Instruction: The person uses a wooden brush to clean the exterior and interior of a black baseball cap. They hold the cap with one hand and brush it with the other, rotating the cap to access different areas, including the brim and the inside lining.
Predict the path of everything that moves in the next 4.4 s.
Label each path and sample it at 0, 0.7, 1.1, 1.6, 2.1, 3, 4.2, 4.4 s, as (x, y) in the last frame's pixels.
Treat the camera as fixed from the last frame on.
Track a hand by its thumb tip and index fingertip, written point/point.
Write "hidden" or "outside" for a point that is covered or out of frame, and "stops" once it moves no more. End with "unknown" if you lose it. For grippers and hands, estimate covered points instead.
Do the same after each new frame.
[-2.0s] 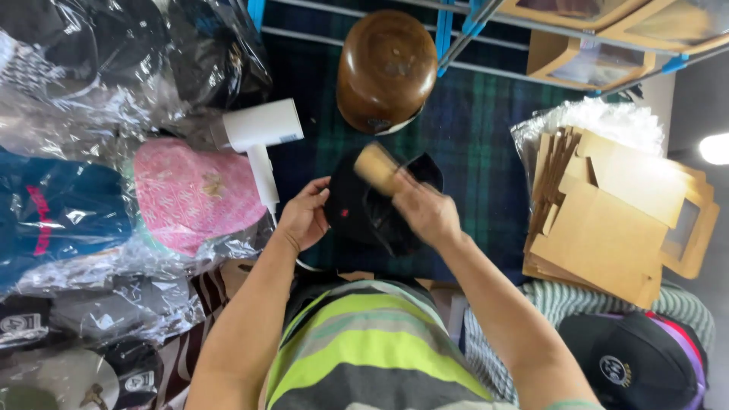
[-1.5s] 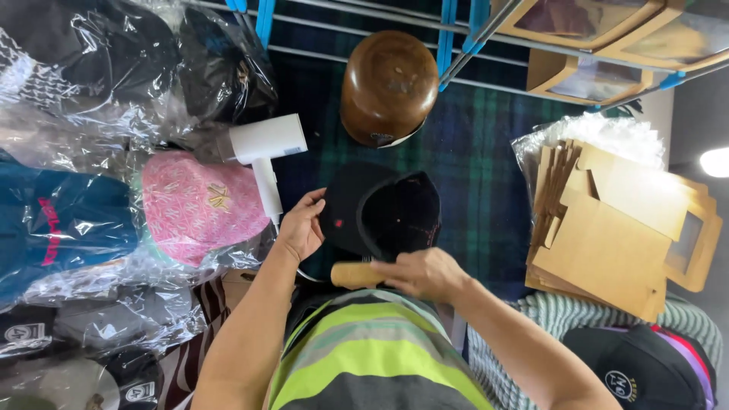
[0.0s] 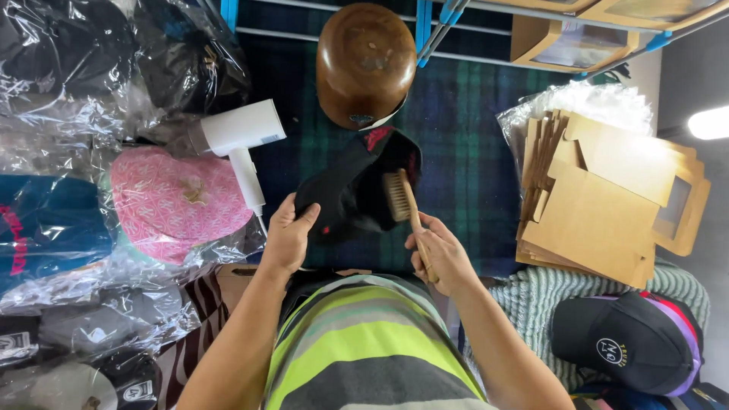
black baseball cap with red logo: (360, 184) (352, 188) (350, 193) (354, 182) (358, 180) (349, 176) (347, 190) (331, 190)
wooden brush: (404, 205) (361, 209) (379, 193) (389, 182) (363, 201) (364, 210) (381, 196) (404, 205)
left hand: (321, 206)/(322, 194) (315, 208)/(314, 203) (317, 209)/(316, 203) (317, 199)/(319, 191) (328, 201)/(329, 191) (310, 196)/(309, 187) (316, 194)/(311, 182) (305, 177)/(301, 161)
right hand: (417, 228)/(413, 212) (384, 227)/(378, 214) (388, 217)/(387, 198) (394, 212)/(394, 190) (376, 227)/(371, 205) (387, 235)/(382, 217) (394, 226)/(388, 207) (421, 230)/(428, 214)

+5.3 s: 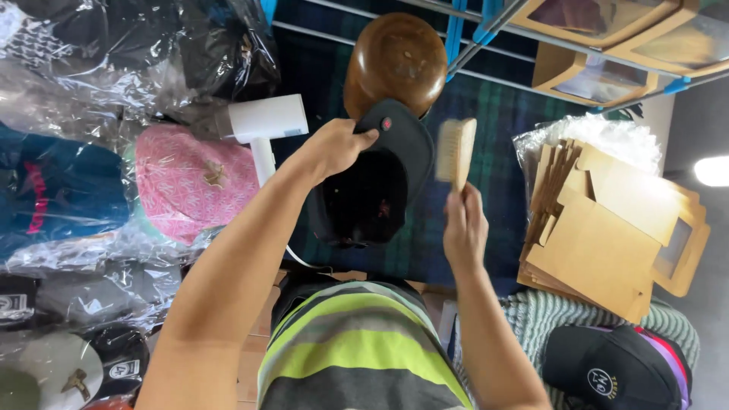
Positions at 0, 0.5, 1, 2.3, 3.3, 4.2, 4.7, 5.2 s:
black baseball cap with red logo: (370, 180) (386, 188) (397, 177) (380, 196) (389, 189) (386, 183) (400, 177) (376, 195)
wooden brush: (457, 159) (370, 239) (371, 207) (389, 191) (359, 246) (369, 237) (365, 228) (389, 191)
left hand: (376, 137)/(366, 137) (415, 146)/(397, 144) (403, 144)/(386, 155) (410, 147)/(392, 148) (400, 146)/(385, 158) (407, 136)/(391, 148) (394, 135)/(386, 144) (397, 146)/(388, 145)
right hand: (445, 197)/(446, 198) (404, 231)/(401, 222) (391, 231)/(391, 211) (412, 222)/(411, 220) (381, 259)/(379, 245) (383, 248)/(378, 239) (389, 241)/(385, 230) (402, 213)/(410, 215)

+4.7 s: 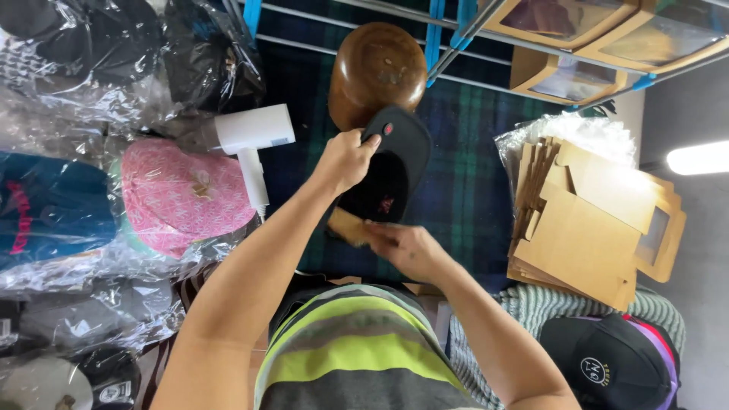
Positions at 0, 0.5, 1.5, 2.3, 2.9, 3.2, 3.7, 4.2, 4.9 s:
black baseball cap with red logo: (383, 177) (361, 196) (378, 180) (376, 167) (363, 170) (359, 168) (366, 163) (359, 158) (364, 163)
wooden brush: (351, 229) (372, 191) (374, 208) (364, 224) (350, 205) (375, 186) (357, 188) (349, 218) (370, 199)
left hand: (375, 137)/(368, 146) (378, 147)/(369, 147) (389, 128)/(373, 137) (334, 153)/(343, 152) (314, 180)/(319, 167) (313, 182)/(320, 171) (319, 181)/(323, 164) (317, 175)/(322, 157) (323, 175)/(332, 161)
right hand: (375, 240)/(371, 229) (386, 211)/(395, 213) (393, 225)/(393, 226) (392, 239)/(390, 221) (367, 234)/(364, 218) (382, 222)/(383, 204) (370, 221)/(370, 205) (374, 238)/(367, 226) (379, 225)/(381, 211)

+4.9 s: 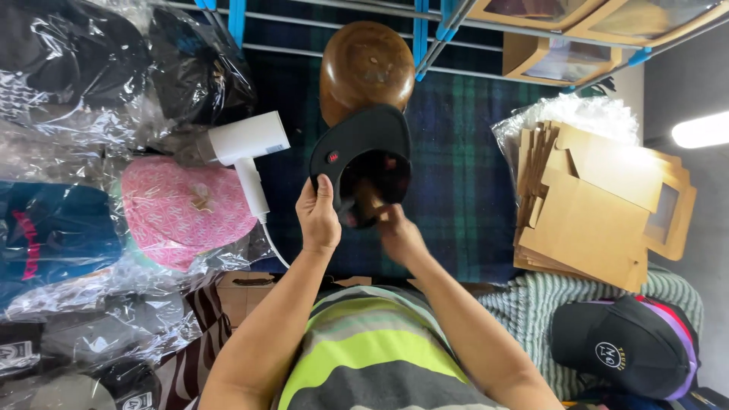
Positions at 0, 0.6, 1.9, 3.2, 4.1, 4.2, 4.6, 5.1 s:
black baseball cap with red logo: (362, 165) (372, 156) (374, 160) (358, 144) (358, 166) (362, 167) (360, 169) (364, 162)
wooden brush: (371, 199) (356, 194) (357, 216) (394, 196) (382, 205) (404, 173) (403, 168) (354, 201)
left hand: (321, 180)/(329, 165) (326, 171)/(338, 160) (374, 112)/(366, 120) (314, 132)/(318, 126) (310, 178)/(306, 169) (311, 181)/(308, 170) (311, 183)/(305, 171) (318, 175)/(313, 161)
right hand: (382, 225)/(383, 211) (372, 225)/(371, 213) (385, 228)/(387, 229) (421, 223)/(415, 200) (388, 215)/(388, 205) (404, 207)/(406, 192) (402, 207)/(404, 192) (377, 227)/(371, 215)

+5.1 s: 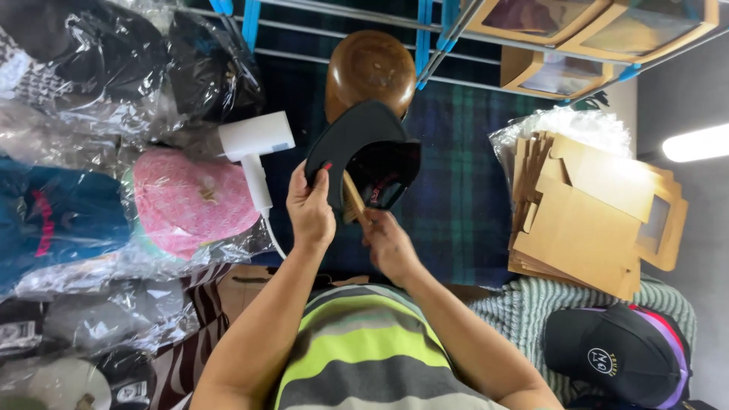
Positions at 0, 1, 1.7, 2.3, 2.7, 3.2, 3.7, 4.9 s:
black baseball cap with red logo: (364, 159) (362, 156) (366, 159) (362, 179) (370, 209) (364, 186) (362, 168) (366, 189)
wooden brush: (354, 199) (372, 173) (398, 174) (430, 164) (422, 154) (437, 143) (364, 181) (406, 178)
left hand: (320, 171)/(316, 158) (312, 167)/(309, 159) (317, 165)/(315, 157) (321, 203)/(310, 202) (334, 227)/(303, 195) (340, 204)/(328, 196) (342, 202)/(337, 200) (333, 203)/(323, 213)
right hand: (376, 225)/(370, 214) (386, 206)/(386, 193) (400, 211)/(399, 200) (403, 199)/(429, 201) (418, 180)/(431, 177) (426, 182)/(432, 179) (378, 204)/(378, 191) (407, 206)/(410, 202)

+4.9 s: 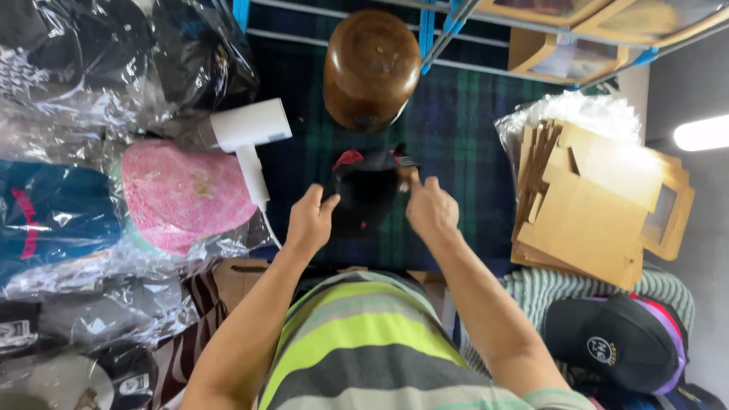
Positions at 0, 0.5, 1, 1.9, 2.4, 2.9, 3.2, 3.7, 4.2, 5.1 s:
black baseball cap with red logo: (367, 188) (373, 186) (371, 174) (359, 194) (356, 194) (359, 166) (352, 147) (373, 158) (371, 156) (376, 175)
wooden brush: (408, 177) (371, 174) (358, 189) (394, 203) (369, 107) (431, 107) (369, 181) (355, 194) (398, 192) (359, 223)
left hand: (332, 203)/(322, 213) (335, 206)/(324, 216) (340, 204)/(328, 216) (336, 180)/(331, 176) (361, 151)/(355, 158) (333, 167)/(337, 157) (320, 162)/(327, 153) (339, 158)/(346, 171) (355, 130)/(348, 145) (370, 117)/(375, 130)
right hand: (409, 206)/(411, 200) (386, 202)/(385, 185) (379, 217)/(380, 203) (411, 224)/(413, 206) (380, 162)/(388, 148) (406, 156)/(421, 153) (396, 215)/(399, 198) (374, 218)/(367, 211) (408, 224)/(405, 204) (382, 224)/(378, 221)

